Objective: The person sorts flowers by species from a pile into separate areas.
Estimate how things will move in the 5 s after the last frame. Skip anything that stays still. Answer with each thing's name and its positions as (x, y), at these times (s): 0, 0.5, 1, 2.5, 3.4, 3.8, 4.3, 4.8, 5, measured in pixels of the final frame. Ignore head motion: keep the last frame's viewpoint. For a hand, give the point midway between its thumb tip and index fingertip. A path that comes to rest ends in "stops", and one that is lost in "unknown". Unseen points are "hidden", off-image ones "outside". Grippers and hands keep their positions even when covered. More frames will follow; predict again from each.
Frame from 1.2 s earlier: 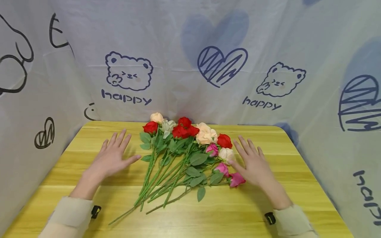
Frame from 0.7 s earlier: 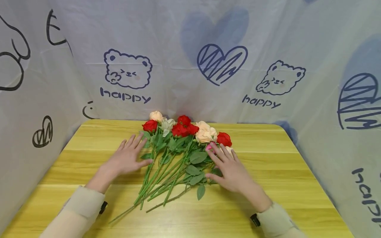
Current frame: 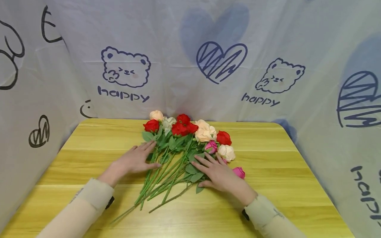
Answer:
bunch of mixed artificial flowers: (185, 154) (194, 152) (206, 148) (243, 147) (264, 146) stops
full peach rose: (192, 153) (201, 152) (212, 146) (249, 144) (271, 142) stops
red rose: (173, 152) (183, 153) (198, 150) (239, 148) (263, 148) stops
round peach rose: (156, 142) (170, 144) (185, 143) (224, 145) (246, 145) stops
left hand: (159, 151) (173, 158) (190, 159) (235, 161) (259, 164) stops
right hand: (193, 170) (212, 161) (222, 157) (253, 160) (275, 161) (277, 159) (275, 158) (273, 157) (271, 157)

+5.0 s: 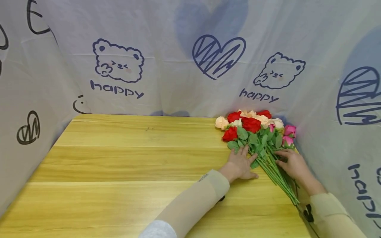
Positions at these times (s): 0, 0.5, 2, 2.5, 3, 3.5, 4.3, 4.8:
full peach rose: (269, 140) (271, 142) (264, 135) (254, 130) (250, 133) (248, 134) (225, 123) (197, 125)
red rose: (261, 146) (253, 148) stops
round peach rose: (243, 143) (240, 142) (240, 142) (237, 140) (235, 141) (234, 142) stops
right hand: (269, 155) (268, 154) (270, 141) (255, 136) (249, 138) (249, 138) (225, 133) (199, 138)

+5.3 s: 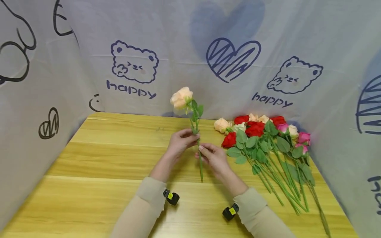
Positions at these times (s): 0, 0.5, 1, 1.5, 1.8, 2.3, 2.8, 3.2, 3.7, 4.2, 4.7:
full peach rose: (196, 129) (189, 128) (159, 127) (124, 128) (107, 133) (91, 143) (93, 144) stops
peach rose: (274, 145) (274, 145) (274, 145) (274, 145) (274, 145) (274, 145) (274, 145) (274, 145) (276, 146) (280, 144) (280, 130)
left hand: (197, 133) (190, 132) (162, 129) (127, 131) (111, 134) (97, 143) (95, 144) (96, 144) (95, 144) (93, 140) (113, 123)
right hand: (198, 145) (195, 145) (223, 140) (264, 143) (276, 151) (275, 159) (274, 162) (275, 161) (275, 159) (277, 156) (272, 143)

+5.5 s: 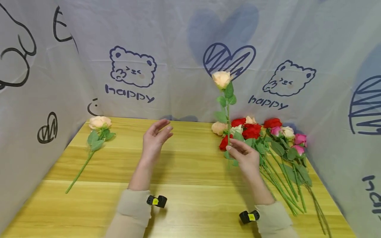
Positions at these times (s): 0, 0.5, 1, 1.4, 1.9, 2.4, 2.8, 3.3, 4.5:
peach rose: (228, 118) (203, 119) (195, 128) (193, 129) (192, 126) (178, 127) (149, 130) (112, 134) (92, 147)
left hand: (168, 123) (192, 134) (195, 137) (194, 138) (192, 136) (178, 137) (150, 138) (114, 145) (93, 157)
right hand: (225, 142) (203, 143) (196, 147) (193, 149) (193, 149) (212, 147) (240, 149) (266, 155) (264, 168)

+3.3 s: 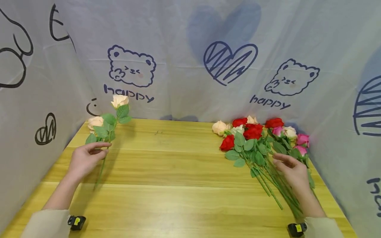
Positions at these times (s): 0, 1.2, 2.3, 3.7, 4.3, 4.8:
peach rose: (111, 136) (91, 148) (96, 147) stops
red rose: (263, 155) (263, 155) (267, 156) (237, 134) (210, 138) (203, 142)
left hand: (113, 146) (92, 158) (89, 149) (178, 135) (198, 154) (201, 160)
right hand: (268, 156) (265, 169) (268, 166) (233, 139) (209, 140) (203, 142)

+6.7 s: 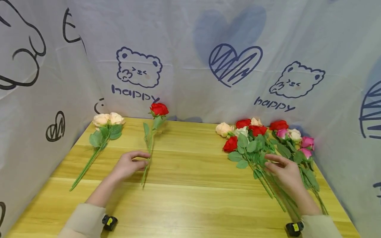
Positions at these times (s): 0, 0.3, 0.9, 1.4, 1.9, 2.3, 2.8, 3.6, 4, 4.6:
round peach rose: (244, 151) (244, 151) (244, 151) (244, 151) (243, 151) (243, 151) (246, 147) (239, 126) (225, 125) (217, 132)
left hand: (151, 157) (149, 161) (149, 161) (149, 162) (150, 162) (150, 162) (149, 160) (188, 145) (206, 150) (206, 157)
right hand: (260, 156) (262, 159) (252, 162) (244, 162) (242, 164) (243, 162) (243, 156) (231, 138) (217, 139) (208, 143)

